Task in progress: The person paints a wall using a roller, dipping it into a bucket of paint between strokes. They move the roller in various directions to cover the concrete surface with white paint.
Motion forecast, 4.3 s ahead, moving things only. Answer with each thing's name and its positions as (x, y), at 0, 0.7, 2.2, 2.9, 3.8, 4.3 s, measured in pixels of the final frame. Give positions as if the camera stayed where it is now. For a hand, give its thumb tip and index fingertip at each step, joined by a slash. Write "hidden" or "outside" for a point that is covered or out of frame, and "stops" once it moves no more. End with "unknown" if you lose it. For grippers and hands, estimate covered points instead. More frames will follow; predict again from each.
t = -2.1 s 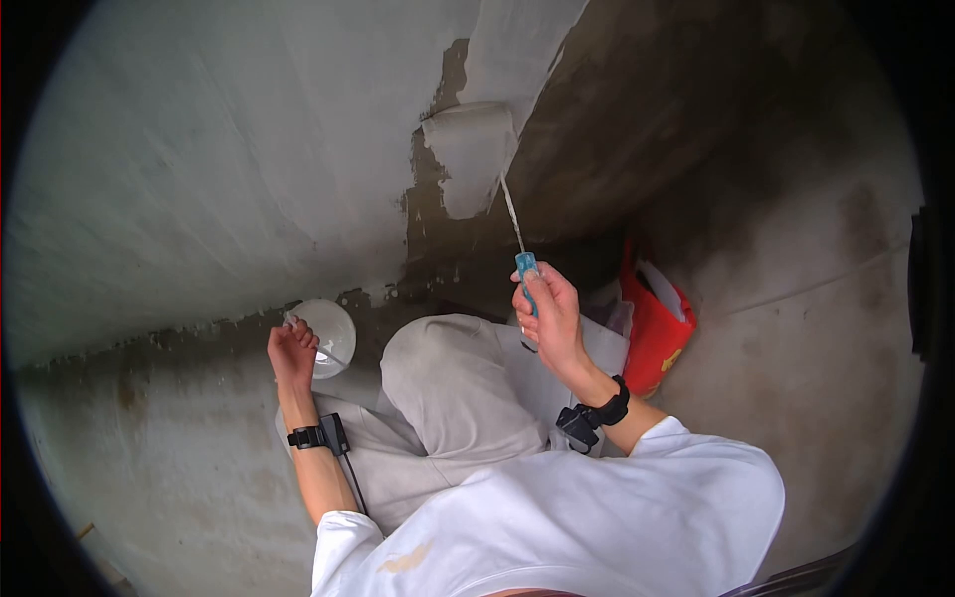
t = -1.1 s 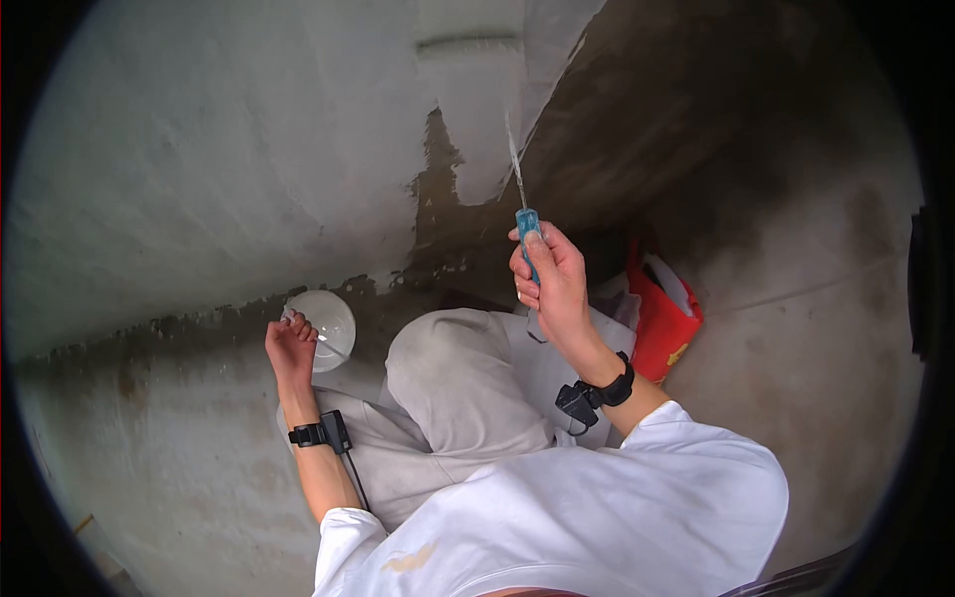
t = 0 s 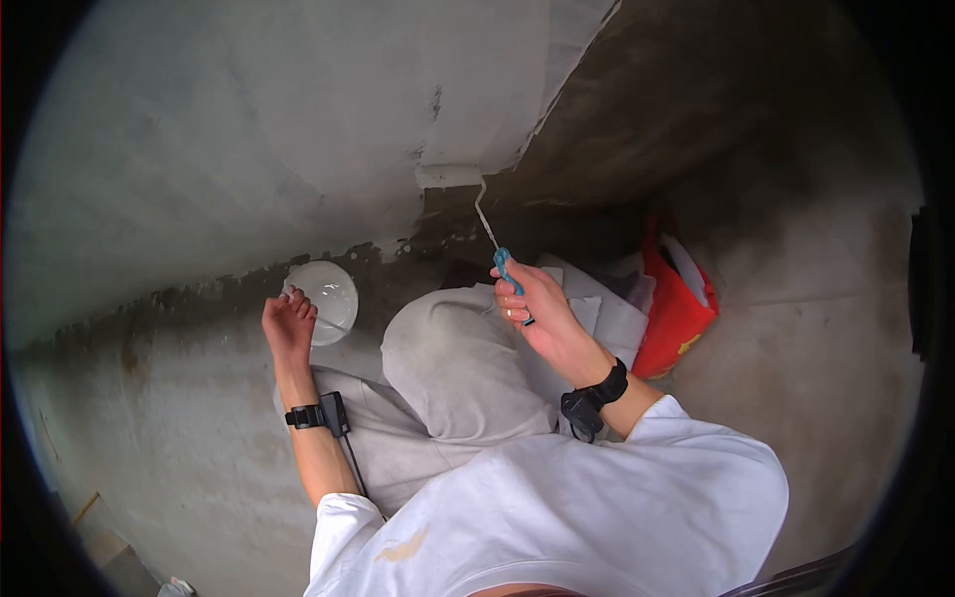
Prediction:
small paint roller with blue handle: (479, 209) (458, 232) (476, 235) (492, 250) (508, 226) (555, 186)
right hand: (510, 261)/(499, 276) (474, 240)/(470, 249) (492, 250)/(491, 254) (500, 258)/(498, 264) (527, 247)/(528, 260) (583, 259)/(571, 275)

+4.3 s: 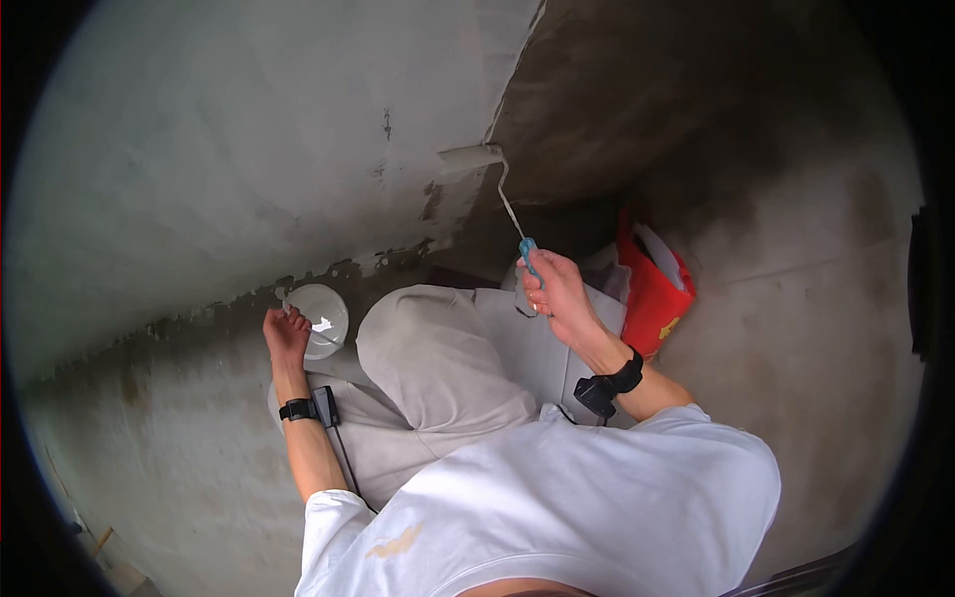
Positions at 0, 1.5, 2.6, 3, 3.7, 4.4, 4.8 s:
small paint roller with blue handle: (501, 191) (533, 3) (491, 31) (508, 65) (494, 192) (476, 238) (467, 240)
right hand: (533, 253)/(525, 269) (549, 113)/(525, 124) (507, 132)/(496, 143) (518, 156)/(508, 164) (508, 256)/(503, 265) (485, 263)/(484, 275) (474, 258)/(477, 271)

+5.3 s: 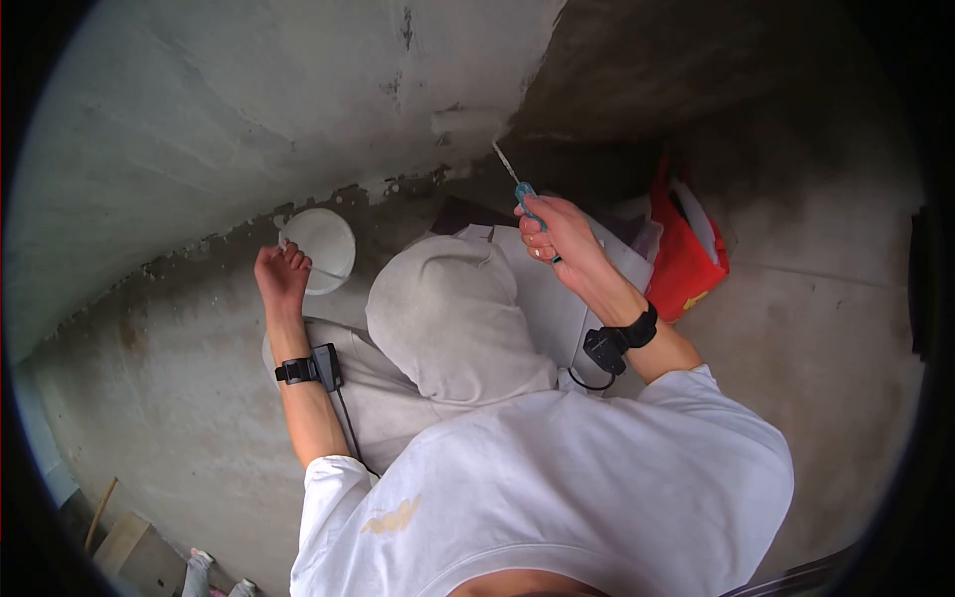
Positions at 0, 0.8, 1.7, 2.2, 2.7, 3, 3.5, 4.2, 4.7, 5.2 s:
small paint roller with blue handle: (498, 151) (474, 156) (465, 188) (432, 186) (424, 145) (354, 218) (348, 231) (367, 182) (495, 85) (504, 94)
right hand: (528, 197)/(526, 215) (495, 186)/(492, 201) (474, 193)/(475, 200) (477, 210)/(482, 226) (505, 198)/(512, 194) (424, 219)/(428, 209) (391, 229)/(394, 217) (445, 213)/(450, 206) (533, 211)/(531, 212) (511, 209)/(510, 216)

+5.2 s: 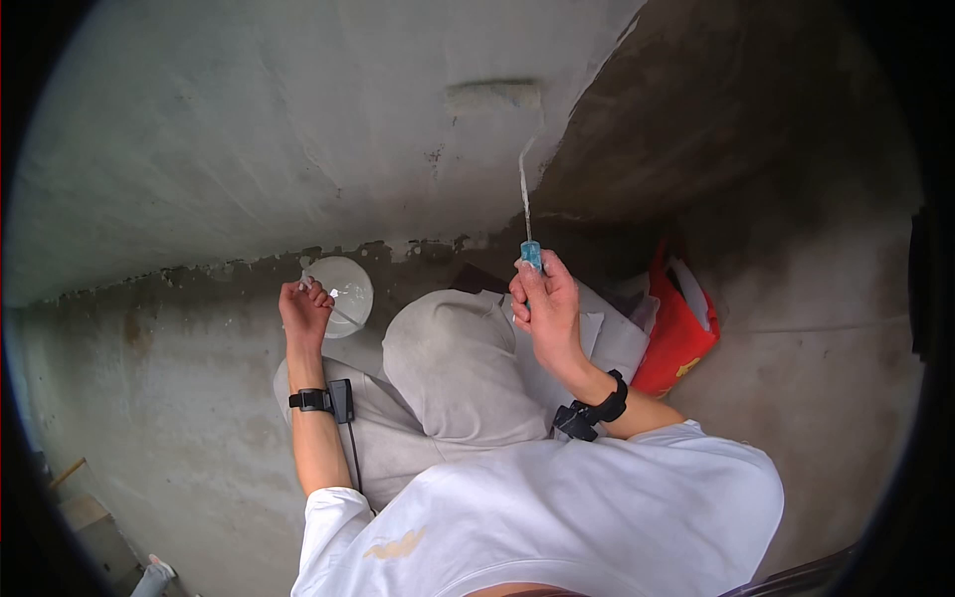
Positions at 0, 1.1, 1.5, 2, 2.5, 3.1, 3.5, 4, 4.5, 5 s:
small paint roller with blue handle: (522, 172) (496, 187) (474, 213) (505, 184) (589, 88) outside outside outside (698, 2) (708, 19)
small white paint bucket: (337, 296) (335, 296) (333, 297) (333, 299) (333, 304) (331, 307) (326, 293) (359, 212) (335, 153) (395, 120)
left hand: (298, 281)/(308, 285) (298, 283)/(306, 286) (295, 284)/(305, 287) (295, 283)/(305, 286) (296, 282)/(303, 290) (294, 281)/(301, 292) (292, 282)/(300, 291) (298, 190)/(304, 204) (247, 126)/(260, 140) (296, 82)/(309, 96)
right hand: (522, 266)/(520, 273) (507, 272)/(500, 280) (489, 259)/(484, 273) (518, 261)/(508, 271) (592, 212)/(565, 221) (668, 131)/(632, 138) (698, 94)/(669, 115) (709, 19)/(706, 34) (735, 44)/(737, 62) (744, 63)/(743, 73)

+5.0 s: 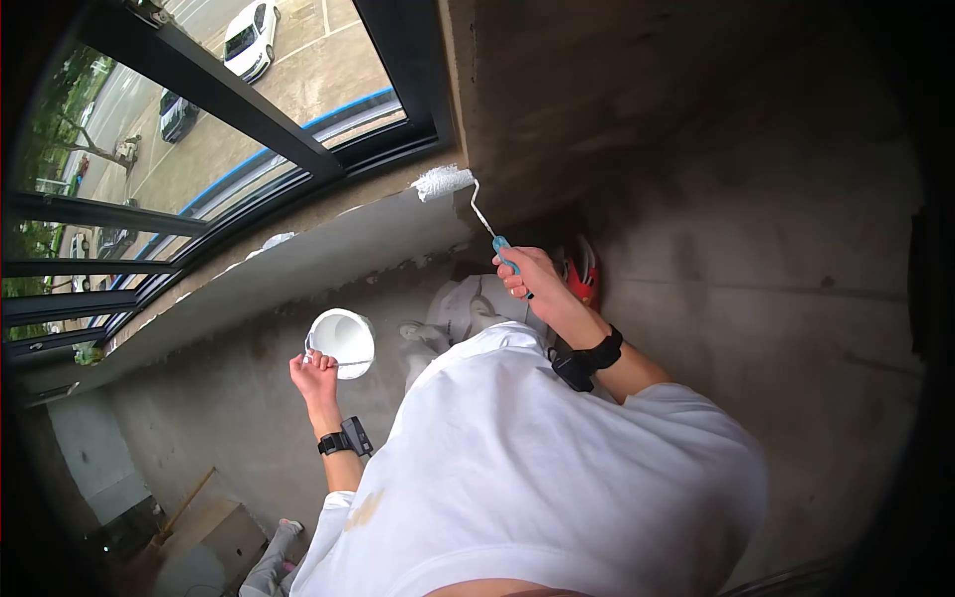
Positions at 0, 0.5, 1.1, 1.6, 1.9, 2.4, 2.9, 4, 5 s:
small paint roller with blue handle: (475, 206) (475, 216) (474, 227) (474, 234) (484, 227) (501, 221) (494, 222) (474, 231) (474, 224)
small white paint bucket: (342, 343) (357, 329) (368, 341) (376, 355) (378, 356) (385, 341) (388, 348) (408, 318) (435, 291)
left hand: (301, 353)/(309, 356) (319, 336)/(327, 339) (328, 351)/(337, 352) (334, 367)/(343, 368) (337, 367)/(346, 368) (342, 353)/(351, 355) (346, 359)/(354, 359) (393, 331)/(397, 329) (421, 302)/(424, 299)
right hand: (503, 248)/(500, 260) (495, 244)/(494, 252) (481, 238)/(482, 241) (476, 242)/(479, 246) (491, 247)/(495, 255) (518, 258)/(516, 271) (507, 253)/(506, 264) (488, 257)/(487, 264) (488, 251)/(486, 259)

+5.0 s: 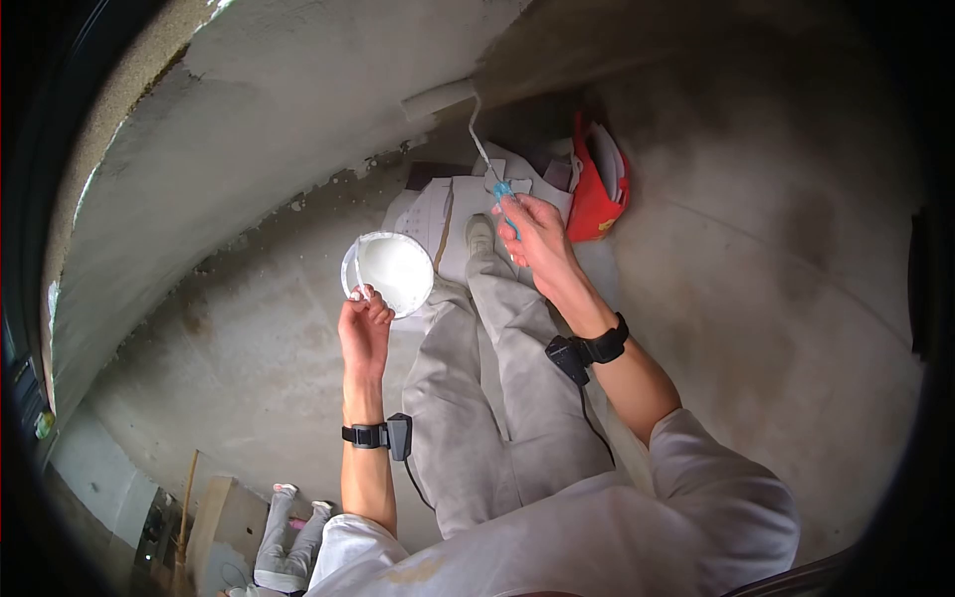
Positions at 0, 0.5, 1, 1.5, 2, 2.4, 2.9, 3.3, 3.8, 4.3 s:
small paint roller with blue handle: (473, 131) (476, 146) (478, 151) (488, 173) (432, 287) (442, 280) (468, 284) (465, 291) (489, 297) (527, 241)
small white paint bucket: (389, 275) (387, 294) (392, 301) (400, 314) (381, 281) (421, 276) (448, 282) (437, 272) (448, 279) (456, 267)
left hand: (364, 301)/(370, 295) (366, 319)/(371, 314) (371, 330)/(376, 325) (377, 339)/(384, 332) (365, 307)/(370, 301) (396, 309)/(405, 296) (421, 311)/(433, 301) (398, 299)/(411, 291) (402, 301)/(413, 298) (406, 296)/(417, 288)
right hand: (505, 201)/(500, 218) (500, 202)/(496, 216) (496, 197)/(492, 213) (511, 228)/(507, 245) (496, 337)/(514, 337) (482, 324)/(492, 326) (500, 322)/(507, 325) (522, 344)/(529, 333) (536, 351)/(542, 340) (570, 319)/(572, 328)

